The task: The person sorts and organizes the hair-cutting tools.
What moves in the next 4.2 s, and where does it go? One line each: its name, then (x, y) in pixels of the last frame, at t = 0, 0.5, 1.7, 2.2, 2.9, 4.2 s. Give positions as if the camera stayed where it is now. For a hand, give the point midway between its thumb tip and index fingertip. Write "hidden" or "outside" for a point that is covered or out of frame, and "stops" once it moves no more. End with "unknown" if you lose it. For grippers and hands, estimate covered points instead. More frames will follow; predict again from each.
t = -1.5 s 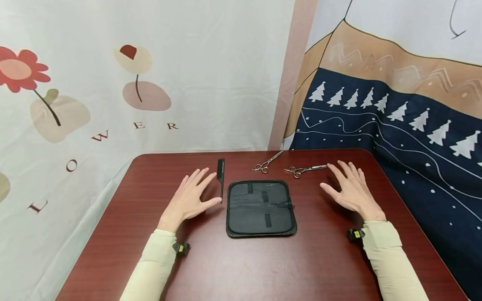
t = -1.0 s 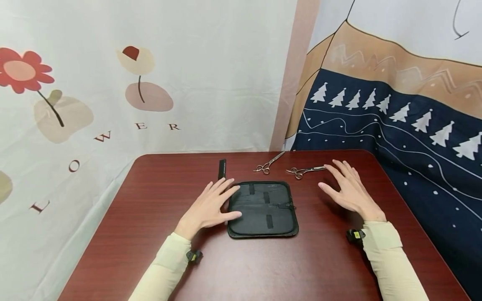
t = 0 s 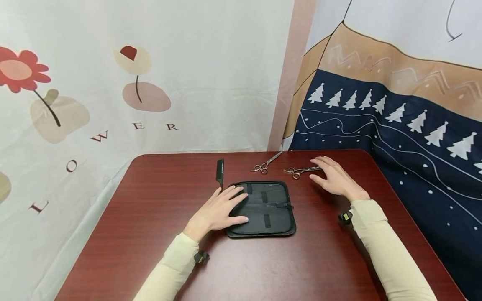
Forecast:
silver hair-cutting scissors: (304, 171) (304, 171) (306, 174) (307, 174) (306, 172) (287, 176)
right hand: (305, 169) (302, 170) (302, 175) (304, 176) (305, 173) (287, 174)

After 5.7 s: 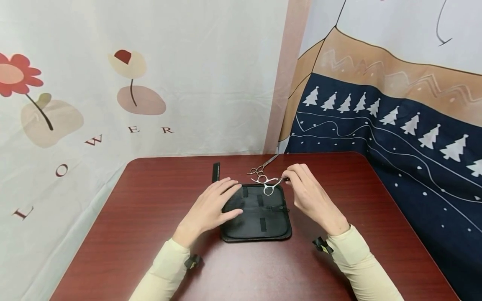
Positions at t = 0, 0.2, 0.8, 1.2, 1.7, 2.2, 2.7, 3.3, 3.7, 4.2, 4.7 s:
silver hair-cutting scissors: (279, 181) (279, 181) (279, 182) (277, 185) (275, 186) (271, 190) (270, 191) (267, 190) (260, 188) (255, 186) (257, 187)
left hand: (234, 199) (233, 191) (248, 188) (256, 194) (253, 195) (249, 195) (248, 194) (246, 194) (244, 195) (240, 191) (238, 194)
right hand: (281, 179) (281, 179) (278, 180) (276, 183) (275, 186) (270, 188) (269, 189) stops

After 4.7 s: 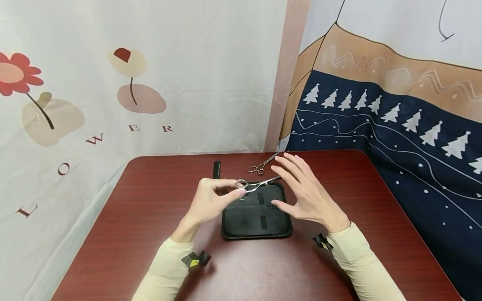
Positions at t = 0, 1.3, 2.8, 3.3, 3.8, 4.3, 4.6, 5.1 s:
left hand: (238, 192) (238, 195) (239, 194) (239, 193) (239, 187) (237, 180) (239, 182) (244, 191)

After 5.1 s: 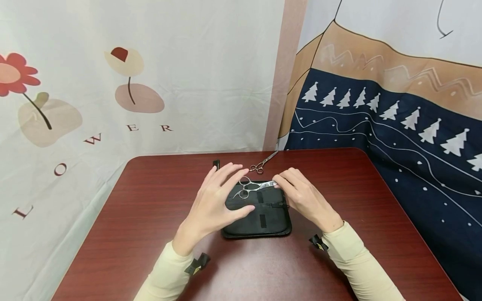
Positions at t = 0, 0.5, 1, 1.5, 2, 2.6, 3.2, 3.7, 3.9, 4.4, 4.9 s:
silver hair-cutting scissors: (262, 185) (260, 187) (256, 191) (255, 193) (254, 193) (253, 194) (246, 192) (238, 188) (235, 189) (226, 191) (223, 191)
left hand: (243, 190) (243, 192) (242, 195) (240, 195) (238, 196) (238, 197) (233, 195) (224, 192) (220, 192) (213, 196) (210, 196)
right hand: (269, 183) (266, 185) (264, 187) (261, 188) (258, 190) (255, 191) (254, 193) (262, 189) (266, 190) (273, 198) (271, 211)

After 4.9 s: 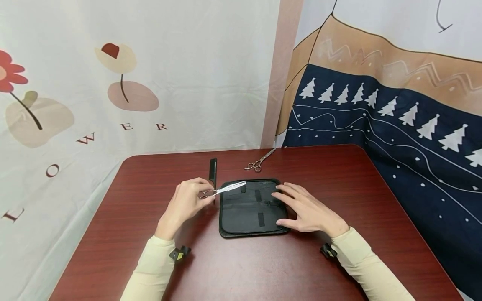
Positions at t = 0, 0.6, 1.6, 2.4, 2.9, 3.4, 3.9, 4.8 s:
silver hair-cutting scissors: (221, 191) (217, 194) (216, 192) (221, 191) (230, 189) (232, 188) (237, 187) (247, 187)
left hand: (207, 195) (203, 198) (202, 195) (210, 193) (217, 191) (220, 189) (226, 189) (236, 187)
right hand: (269, 210) (270, 219) stops

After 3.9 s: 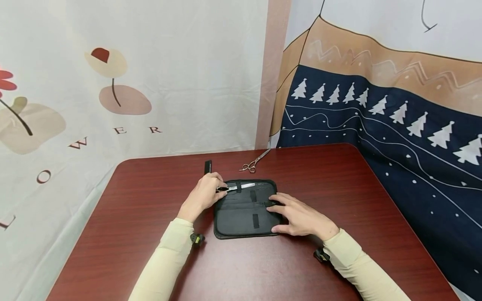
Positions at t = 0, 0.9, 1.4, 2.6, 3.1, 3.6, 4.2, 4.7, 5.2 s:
silver hair-cutting scissors: (232, 188) (242, 188) stops
left hand: (221, 190) (231, 188) (232, 188) (220, 212) (217, 220) stops

